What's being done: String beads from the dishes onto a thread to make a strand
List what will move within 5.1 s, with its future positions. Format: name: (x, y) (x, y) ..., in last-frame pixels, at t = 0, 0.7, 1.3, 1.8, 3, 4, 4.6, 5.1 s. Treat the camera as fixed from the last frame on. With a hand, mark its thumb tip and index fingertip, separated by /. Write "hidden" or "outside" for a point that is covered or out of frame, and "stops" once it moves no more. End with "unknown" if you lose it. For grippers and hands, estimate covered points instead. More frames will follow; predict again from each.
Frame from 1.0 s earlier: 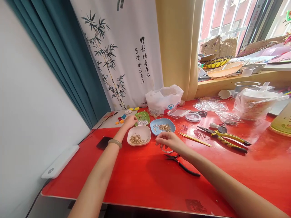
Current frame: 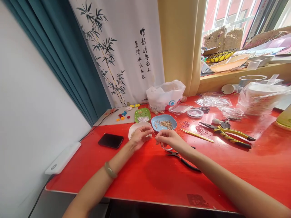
left hand: (152, 131)/(151, 129) (155, 135)/(154, 130) (144, 133)/(145, 133) (149, 135)/(149, 135) (152, 131)/(152, 133) (153, 133)/(151, 132) (137, 122)/(136, 122) (133, 119)/(136, 118)

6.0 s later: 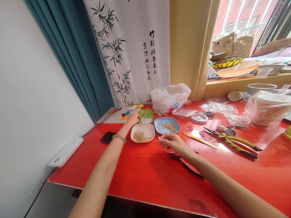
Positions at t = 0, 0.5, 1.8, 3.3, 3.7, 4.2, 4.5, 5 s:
left hand: (138, 120)/(141, 120) (142, 121)/(142, 121) (156, 133)/(154, 131) (158, 137)/(157, 132) (149, 129)/(149, 128) (148, 138)/(148, 137) (148, 138)/(148, 139) (151, 130)/(151, 131)

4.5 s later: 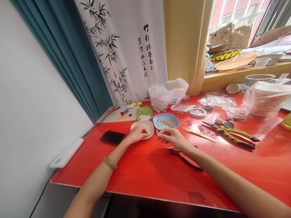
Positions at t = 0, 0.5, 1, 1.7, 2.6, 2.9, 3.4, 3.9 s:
left hand: (147, 135)/(148, 136) (150, 127)/(149, 128) (153, 130)/(153, 132) (153, 129)/(153, 133) (154, 131)/(154, 133) (146, 123)/(146, 124) (136, 120)/(136, 120) (137, 119)/(140, 118)

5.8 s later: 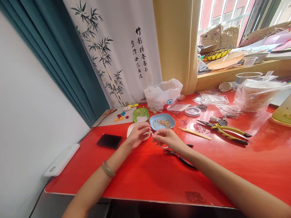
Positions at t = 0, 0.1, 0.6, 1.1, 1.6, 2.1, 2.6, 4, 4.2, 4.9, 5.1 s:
left hand: (148, 128)/(149, 127) (149, 129)/(149, 127) (149, 130)/(150, 127) (149, 130)/(148, 129) (151, 131)/(150, 132) (150, 131)/(149, 132) (147, 130)/(147, 131) (145, 136)/(145, 137) (144, 138)/(144, 139) (147, 131)/(147, 130) (149, 132)/(149, 131)

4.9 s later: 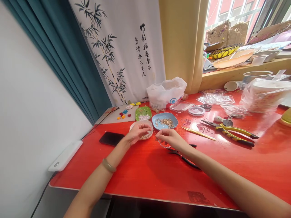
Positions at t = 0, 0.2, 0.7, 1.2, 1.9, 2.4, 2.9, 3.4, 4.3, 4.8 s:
strand of white and gold beads: (163, 146) (163, 146) (163, 146) (163, 147) (163, 146) (162, 146) (161, 145) (162, 141) (160, 126) (154, 126)
left hand: (150, 129)/(150, 129) (152, 131)/(151, 130) (152, 130)/(151, 130) (152, 131)/(152, 131) (152, 131)/(151, 131) (154, 133)/(154, 132) (153, 132)/(153, 133) (155, 130)/(157, 129) (155, 111)/(154, 112) (146, 107)/(145, 107)
right hand: (157, 136)/(157, 140) (156, 137)/(157, 141) (156, 138)/(157, 141) (156, 138)/(157, 141) (156, 138)/(157, 141) (155, 136)/(157, 141) (157, 136)/(157, 139) (159, 131)/(159, 133) (164, 123)/(158, 130) (161, 131)/(156, 134)

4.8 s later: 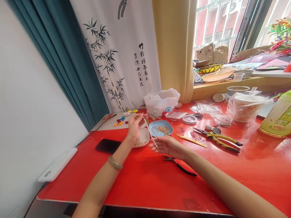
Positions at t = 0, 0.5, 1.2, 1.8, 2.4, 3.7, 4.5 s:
right hand: (157, 138)/(152, 141) (156, 142)/(154, 140) (157, 141)/(154, 139) (159, 140)/(154, 139) (159, 139)/(156, 140) (162, 138)/(161, 141) (161, 136)/(163, 141)

